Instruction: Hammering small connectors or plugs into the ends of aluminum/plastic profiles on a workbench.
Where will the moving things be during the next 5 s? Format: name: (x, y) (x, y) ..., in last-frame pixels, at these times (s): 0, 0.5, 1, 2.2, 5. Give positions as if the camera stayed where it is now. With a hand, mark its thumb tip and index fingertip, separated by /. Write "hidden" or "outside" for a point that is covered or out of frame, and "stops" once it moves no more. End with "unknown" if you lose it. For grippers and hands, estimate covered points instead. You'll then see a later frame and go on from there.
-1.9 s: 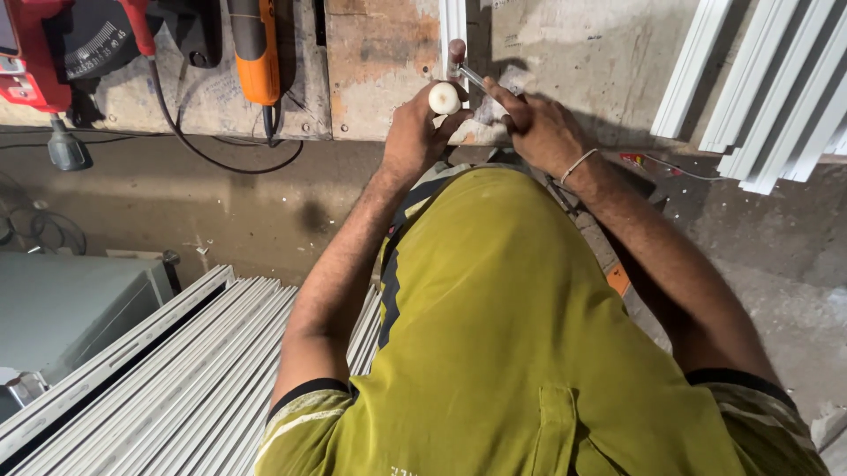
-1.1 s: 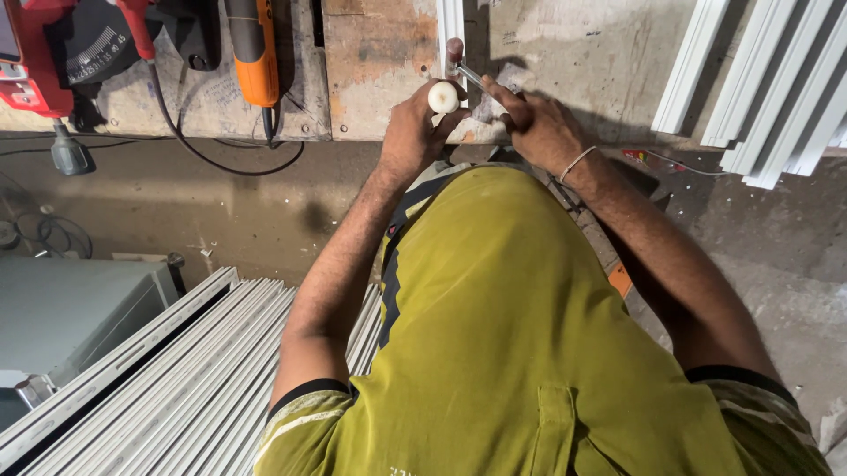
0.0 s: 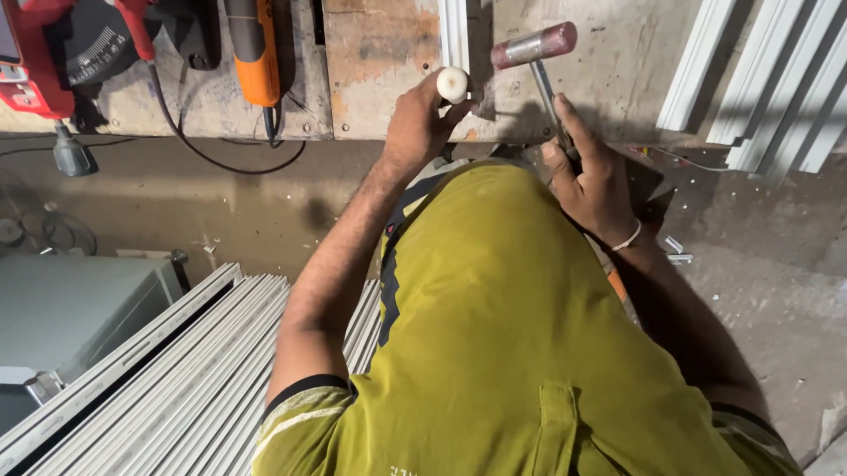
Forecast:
red-headed mallet with steel shaft and black grip: (551, 106) (550, 111) (555, 138) (537, 72) (563, 122)
chisel with white handle: (451, 89) (452, 89) (462, 100) outside hidden
long white aluminum profile: (454, 29) (454, 29) (454, 29) (454, 29) (512, 94)
left hand: (473, 106)/(464, 87) (476, 108)/(462, 85) (478, 112)/(469, 88) (410, 12)/outside (500, 75)/(497, 86)
right hand: (548, 151)/(561, 100) (546, 152)/(559, 105) (556, 160)/(552, 128) (534, 106)/(532, 62) (554, 146)/(573, 129)

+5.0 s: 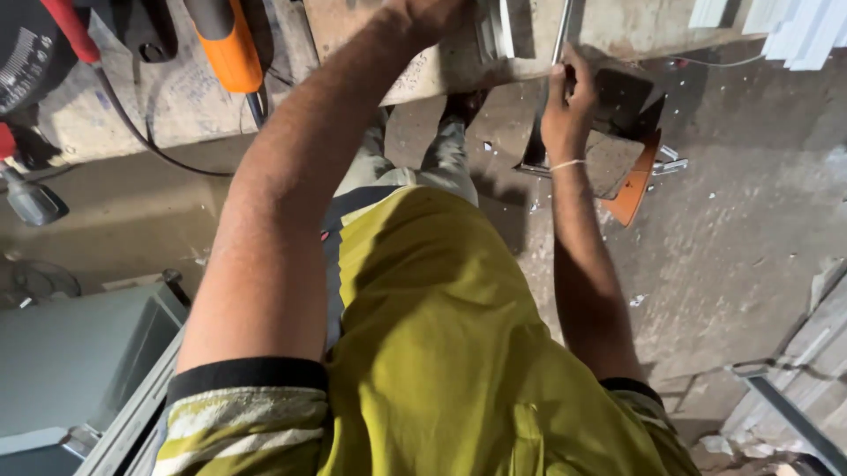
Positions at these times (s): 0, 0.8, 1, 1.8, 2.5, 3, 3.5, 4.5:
red-headed mallet with steel shaft and black grip: (561, 40) (562, 66) (562, 66) (562, 66) (562, 66) (562, 66) (552, 58) (543, 31)
long white aluminum profile: (495, 20) (527, 58) (534, 62) (528, 74) (532, 75) (538, 66) outside outside
left hand: outside/(472, 11) (487, 77)/(508, 54) (484, 75)/(503, 58) (488, 74)/(497, 51) (489, 77)/(501, 54) (495, 68)/(512, 45) outside outside
right hand: (556, 74)/(576, 47) (503, 107)/(495, 112) (495, 108)/(499, 113) (489, 131)/(477, 145) (517, 110)/(506, 107) (515, 103)/(503, 111) (547, 80)/(559, 75) (555, 74)/(565, 60)

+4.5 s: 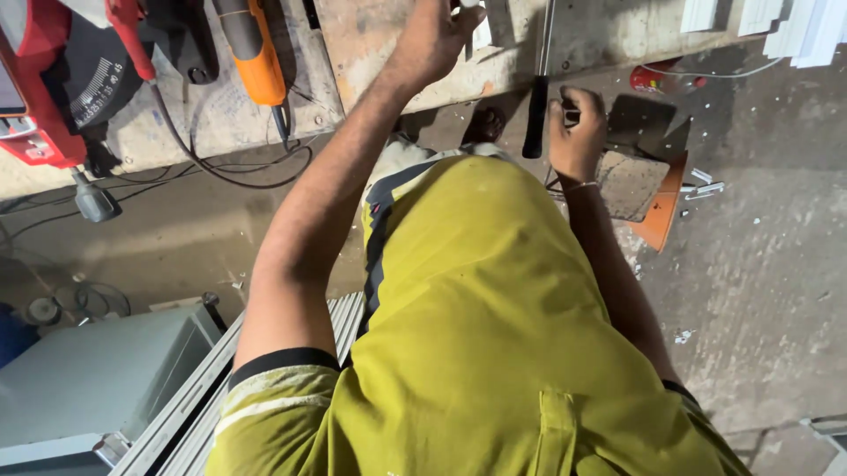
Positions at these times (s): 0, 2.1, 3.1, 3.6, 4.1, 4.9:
red-headed mallet with steel shaft and black grip: (544, 66) (587, 91) (521, 15) stops
chisel with white handle: (463, 11) hidden outside (423, 42) (423, 42) (287, 50)
long white aluminum profile: (478, 19) (478, 19) outside outside outside outside
right hand: (556, 103)/(565, 91) (562, 127)/(581, 95) (537, 77)/(555, 60) unknown

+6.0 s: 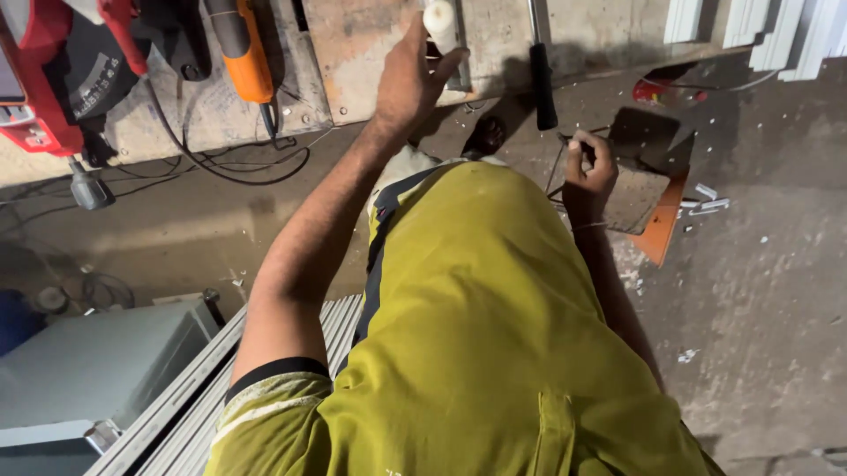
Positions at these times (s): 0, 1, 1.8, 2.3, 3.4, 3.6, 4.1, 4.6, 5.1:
red-headed mallet with steel shaft and black grip: (536, 37) (525, 38) (507, 117) (584, 97) (605, 121) (614, 109) (611, 108) (611, 114) (562, 109)
chisel with white handle: (442, 32) (484, 46) (455, 72) (438, 43) (470, 52) (475, 48) (468, 48) (469, 49) (471, 55)
left hand: (465, 53)/(437, 16) (484, 66)/(465, 36) (466, 88)/(449, 63) (463, 71)/(444, 40) (481, 69)/(457, 41) (482, 68)/(461, 37) (478, 70)/(459, 25) (479, 72)/(460, 22) (479, 74)/(468, 28)
right hand: (574, 140)/(578, 133) (521, 72)/(535, 42) (544, 162)/(557, 137) (564, 145)/(572, 131) (557, 165)/(562, 148) (558, 156)/(564, 136) (556, 156)/(562, 138) (553, 159)/(559, 141) (538, 155)/(548, 142)

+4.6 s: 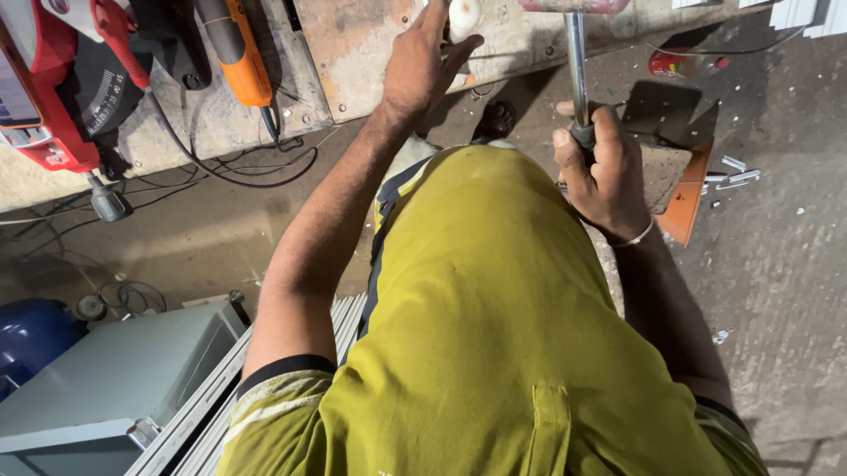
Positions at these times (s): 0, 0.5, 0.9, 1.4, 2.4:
red-headed mallet with steel shaft and black grip: (578, 79) (532, 80) (538, 73) (549, 79) (496, 72)
chisel with white handle: (462, 19) (462, 25) (464, 19) (457, 56) (443, 39)
left hand: (480, 43)/outside (479, 45)/outside (480, 48)/(458, 7) (478, 65)/(461, 35) (474, 55)/(456, 34)
right hand: (558, 132)/(564, 112) (545, 129)/(556, 114) (541, 126)/(556, 107) (541, 124)/(549, 110) (516, 113)/(519, 103)

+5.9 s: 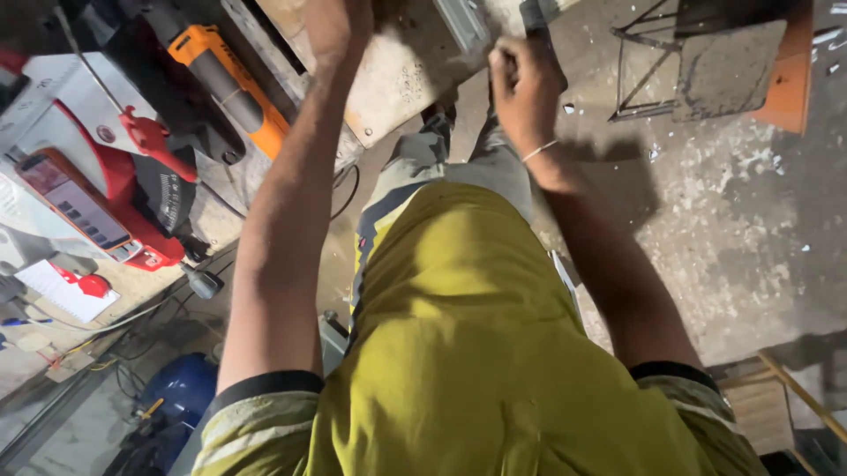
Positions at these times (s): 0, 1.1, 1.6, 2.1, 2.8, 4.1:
red-headed mallet with steel shaft and black grip: (529, 7) (529, 7) (529, 7) (529, 7) (529, 7) outside
chisel with white handle: hidden (396, 1) (383, 10) (388, 22) (396, 43) (386, 51)
long white aluminum profile: (462, 19) (437, 16) (425, 24) (419, 21) (420, 5) (420, 5)
left hand: outside (424, 4)/outside (412, 6)/outside (406, 1)/outside (425, 44)/(400, 24) (407, 41)/(396, 28)
right hand: (492, 51)/(499, 36) (463, 51)/(454, 59) (455, 61)/(445, 62) (491, 79)/(490, 71) (621, 3)/outside (540, 9)/outside

